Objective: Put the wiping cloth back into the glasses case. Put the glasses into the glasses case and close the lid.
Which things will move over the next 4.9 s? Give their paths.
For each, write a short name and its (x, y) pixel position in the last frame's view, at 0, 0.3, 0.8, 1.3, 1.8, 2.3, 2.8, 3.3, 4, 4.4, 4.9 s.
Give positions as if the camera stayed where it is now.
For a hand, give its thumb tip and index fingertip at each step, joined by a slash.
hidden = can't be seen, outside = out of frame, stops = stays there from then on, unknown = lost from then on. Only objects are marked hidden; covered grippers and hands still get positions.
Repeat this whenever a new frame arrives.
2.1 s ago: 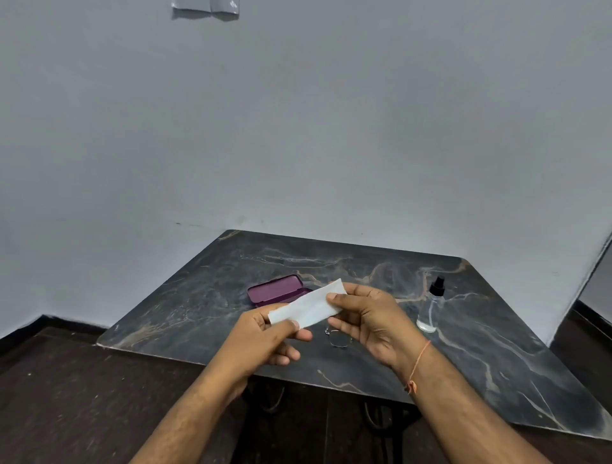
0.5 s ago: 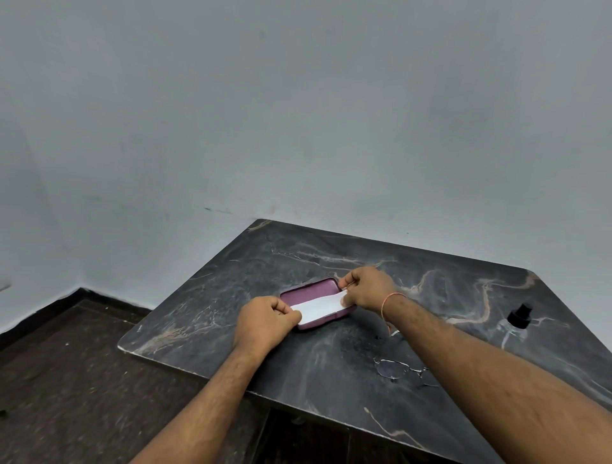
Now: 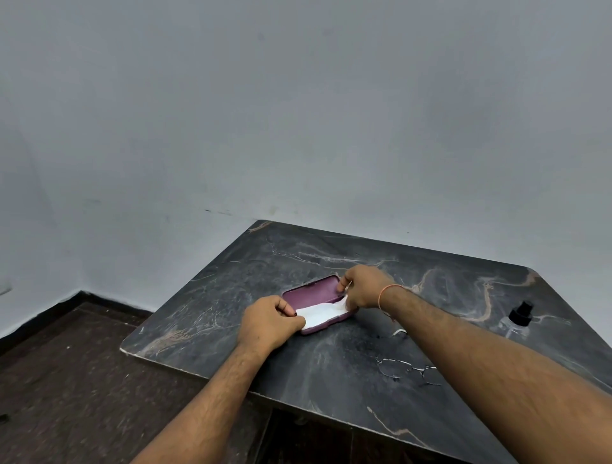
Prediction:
purple glasses case: (318, 304) (323, 306) (325, 307) (326, 309) (328, 313) stops
thin metal-framed glasses: (411, 368) (411, 368) (411, 368) (411, 368) (411, 368) (411, 368) (420, 372) (421, 373) (417, 367) (418, 365) (429, 365)
left hand: (300, 325)/(294, 321) (304, 324)/(296, 315) (300, 307)/(294, 312) (294, 321)/(289, 314) (301, 321)/(292, 315) (302, 302)/(294, 304) (372, 343)/(364, 365) (384, 345)/(382, 355) (373, 330)/(374, 343) (373, 330)/(373, 341) (385, 333)/(398, 352)
right hand: (353, 306)/(340, 294) (351, 313)/(344, 294) (356, 314)/(352, 303) (356, 321)/(353, 307) (364, 312)/(363, 305) (467, 350)/(467, 349) (457, 362)/(458, 379) (455, 365)/(454, 374) (449, 371)/(448, 359) (449, 376)/(448, 364) (455, 367)/(451, 357)

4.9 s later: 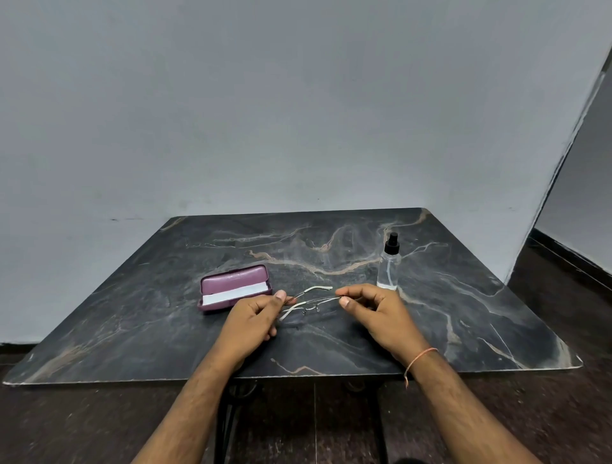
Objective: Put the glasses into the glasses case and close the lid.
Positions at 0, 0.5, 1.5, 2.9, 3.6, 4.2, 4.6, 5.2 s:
purple glasses case: (235, 288) (235, 288) (235, 288) (233, 288) (231, 296) (229, 302) (242, 302) (304, 318)
thin metal-framed glasses: (312, 305) (316, 312) (230, 278) (226, 300) (226, 300) hidden hidden hidden
left hand: (281, 290)/(295, 303) (294, 305)/(275, 335) (204, 279)/(209, 281) (209, 300)/(184, 265) (224, 324)/(217, 278) (227, 321)/(226, 288) (229, 323)/(229, 287) (287, 334)/(284, 288)
right hand: (342, 301)/(338, 294) (347, 301)/(344, 295) (263, 268)/(261, 271) (256, 279)/(261, 257) (248, 306)/(237, 276) (252, 308)/(245, 297) (262, 308)/(255, 284) (328, 336)/(328, 293)

